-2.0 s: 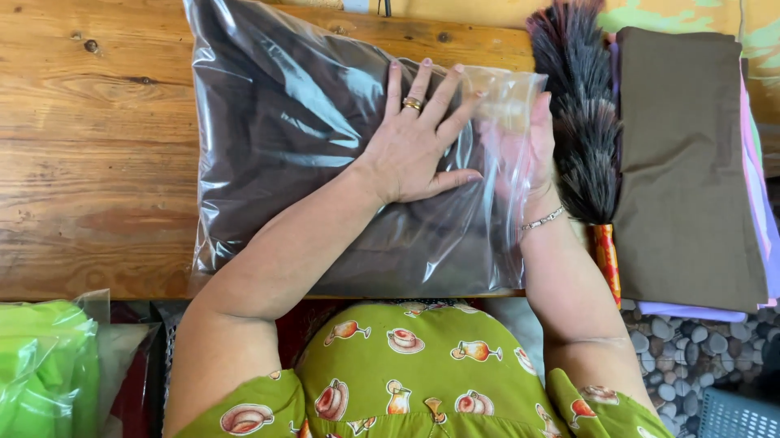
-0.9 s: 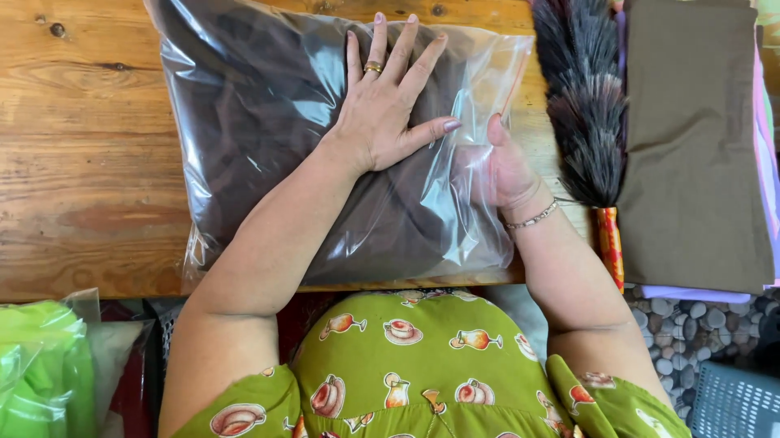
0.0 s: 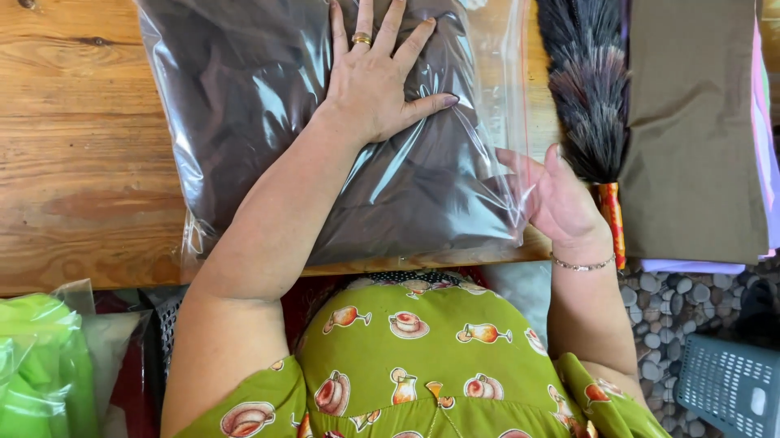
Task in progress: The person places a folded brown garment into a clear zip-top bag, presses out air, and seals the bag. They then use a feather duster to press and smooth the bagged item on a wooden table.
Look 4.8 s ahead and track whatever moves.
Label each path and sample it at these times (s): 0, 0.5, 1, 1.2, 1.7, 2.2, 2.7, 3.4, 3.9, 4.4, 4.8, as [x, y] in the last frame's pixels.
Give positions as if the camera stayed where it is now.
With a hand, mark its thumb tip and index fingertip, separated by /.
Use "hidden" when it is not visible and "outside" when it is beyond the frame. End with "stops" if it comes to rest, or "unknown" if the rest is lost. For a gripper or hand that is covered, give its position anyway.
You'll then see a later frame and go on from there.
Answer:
clear zip-top bag: [341, 122] [347, 126] [344, 140] [346, 148] [337, 148] [341, 139] [336, 137] [326, 136] [328, 134] [328, 148] [323, 146]
folded dark brown garment: [323, 124] [329, 129] [322, 141] [323, 150] [319, 149] [317, 140] [311, 139] [307, 139] [307, 137] [309, 149] [306, 148]
left hand: [456, 97]/[432, 17] [448, 78]/[427, 7] unknown
right hand: [550, 150]/[482, 155] [519, 193]/[508, 196] [518, 213]/[518, 217] [556, 236]/[517, 221] [493, 189]/[464, 193] [531, 157]/[474, 159] [494, 136]/[469, 142] outside/[427, 6] [479, 98]/[465, 109] [570, 177]/[479, 185] [483, 188]/[442, 167]

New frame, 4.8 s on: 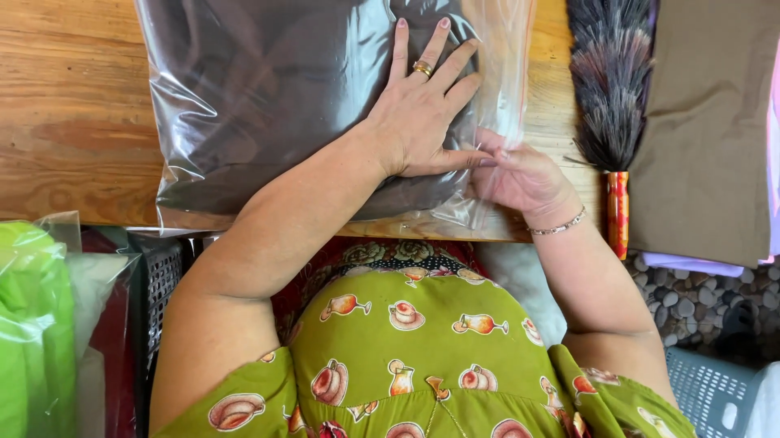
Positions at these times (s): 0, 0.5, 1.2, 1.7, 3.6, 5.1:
clear zip-top bag: [335, 95] [349, 89] [424, 99] [409, 98] [408, 108] [395, 76]
folded dark brown garment: [317, 95] [325, 89] [406, 102] [395, 103] [408, 121] [395, 90]
feather duster: [612, 92] [612, 92] [612, 92] [612, 92] [612, 92] [585, 25]
left hand: [492, 163]/[476, 76] [487, 163]/[478, 80] [370, 7]/outside [370, 17]/outside [355, 127]/[282, 52] [434, 169]/[403, 88]
right hand: [496, 154]/[455, 132] [533, 159]/[519, 163] [608, 122]/[698, 77] [455, 125]/[485, 63] unknown

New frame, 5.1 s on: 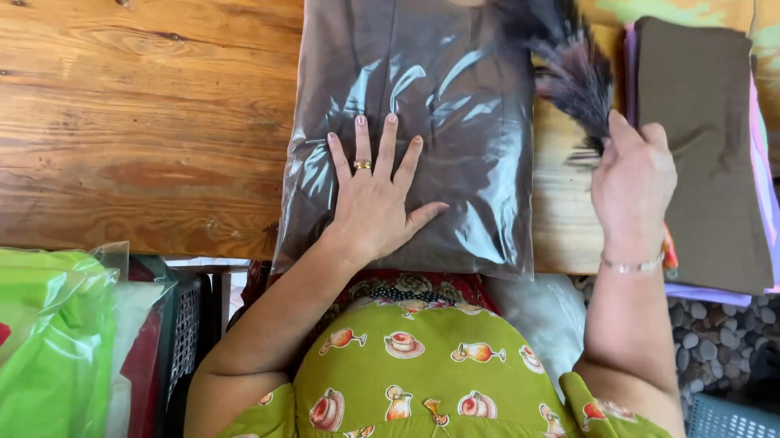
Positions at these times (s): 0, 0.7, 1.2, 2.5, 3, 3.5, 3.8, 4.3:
feather duster: [575, 79] [426, 150] [532, 122] [515, 138] [502, 162] [447, 126] [485, 126] [558, 129]
left hand: [447, 201]/[419, 132] [404, 219]/[339, 117] [426, 225]/[363, 127] [441, 198]/[390, 112] [437, 200]/[374, 117] [437, 207]/[366, 124] [416, 190]/[357, 113] [388, 165]/[345, 117]
right hand: [612, 143]/[604, 112] [517, 233]/[493, 188] [580, 212]/[559, 177] [553, 228]/[544, 197] [550, 244]/[533, 213] [500, 193]/[480, 158] [539, 189]/[523, 162] [582, 201]/[579, 174]

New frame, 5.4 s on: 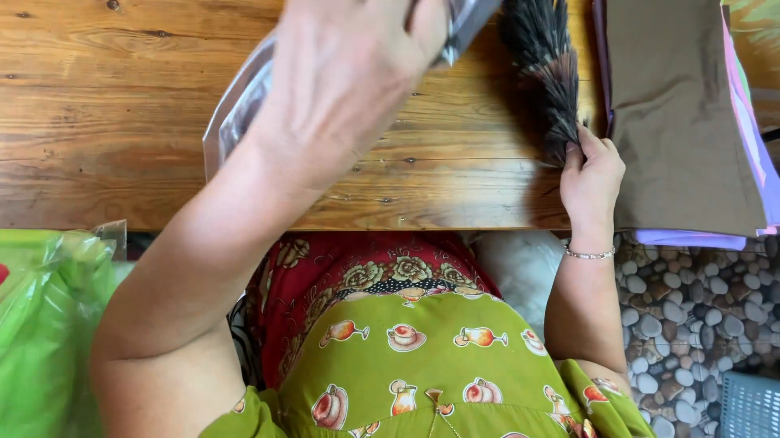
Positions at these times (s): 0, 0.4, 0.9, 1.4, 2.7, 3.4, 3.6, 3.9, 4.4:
clear zip-top bag: [371, 84] [366, 80] [376, 88] [401, 91] [404, 94] [398, 86] [405, 84] [402, 91] [393, 101]
folded dark brown garment: [367, 90] [360, 84] [370, 91] [390, 95] [398, 97] [393, 90] [396, 88] [393, 91] [387, 100]
feather duster: [551, 79] [649, 66] [517, 68] [457, 59] [504, 69] [505, 55] [319, 107] [483, 49] [532, 89]
right hand: [577, 146]/[575, 123] [633, 149]/[625, 133] [556, 145]/[544, 119] [505, 128]/[491, 102] [544, 154]/[535, 128] [556, 124]/[545, 94] [425, 159]/[403, 140] [518, 113]/[512, 91] [559, 171]/[555, 147]

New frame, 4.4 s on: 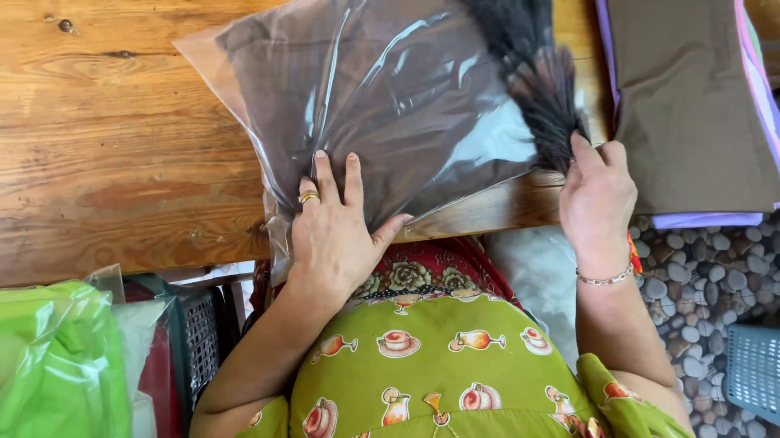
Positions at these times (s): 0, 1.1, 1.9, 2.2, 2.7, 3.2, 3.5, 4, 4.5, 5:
clear zip-top bag: [390, 109] [357, 102] [304, 105] [298, 110] [299, 116] [299, 115] [286, 122] [288, 120] [277, 124] [279, 116]
folded dark brown garment: [384, 109] [355, 106] [298, 104] [292, 108] [289, 112] [291, 113] [269, 118] [271, 116] [257, 120] [256, 111]
feather duster: [542, 88] [575, 69] stops
left hand: [405, 219]/[348, 158] [389, 167]/[356, 112] [408, 122]/[374, 56] [414, 129]/[387, 64] [410, 150]/[404, 90] [434, 50]/outside [439, 86]/[412, 28] [422, 76]/[400, 26] [434, 88]/[406, 29] [414, 79]/[411, 40]
right hand: [571, 166]/[566, 141] [533, 106]/[532, 101] [418, 190]/[417, 145] [401, 208]/[383, 160] [398, 188]/[394, 178] [424, 149]/[415, 88] [400, 152]/[393, 128] [407, 162]/[392, 107] [368, 218]/[343, 190] [378, 223]/[348, 192]

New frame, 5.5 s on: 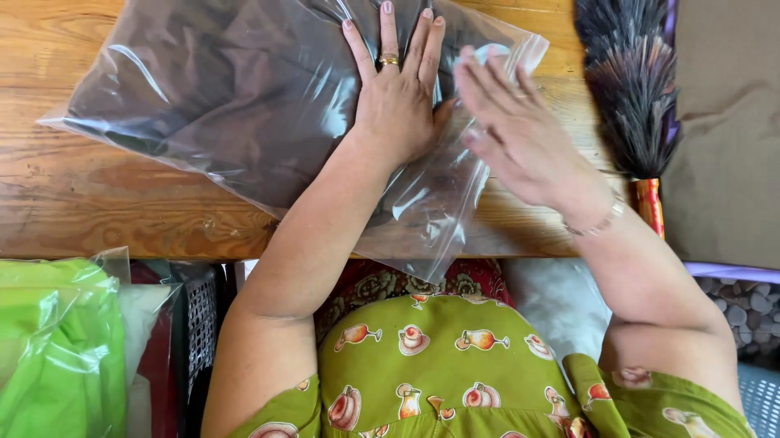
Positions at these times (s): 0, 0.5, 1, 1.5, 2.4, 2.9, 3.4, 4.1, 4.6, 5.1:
clear zip-top bag: [305, 116] [300, 114] [378, 118] [391, 126] [387, 119] [385, 123] [397, 139] [447, 149] [442, 148] [445, 142]
folded dark brown garment: [286, 107] [286, 104] [361, 116] [374, 125] [368, 119] [368, 123] [387, 146] [448, 161] [443, 159] [442, 153]
left hand: [457, 101]/[438, 20] [456, 111]/[425, 19] [412, 125]/[348, 67] [416, 46]/outside [395, 48]/outside [380, 33]/outside unknown
right hand: [473, 130]/[466, 64] [466, 67]/[482, 48] [538, 36]/[551, 11] [432, 127]/[455, 56] [406, 197]/[431, 118] [410, 197]/[439, 126] [505, 183]/[511, 113] [545, 120]/[568, 82] [464, 191]/[483, 122] [461, 190]/[481, 122]

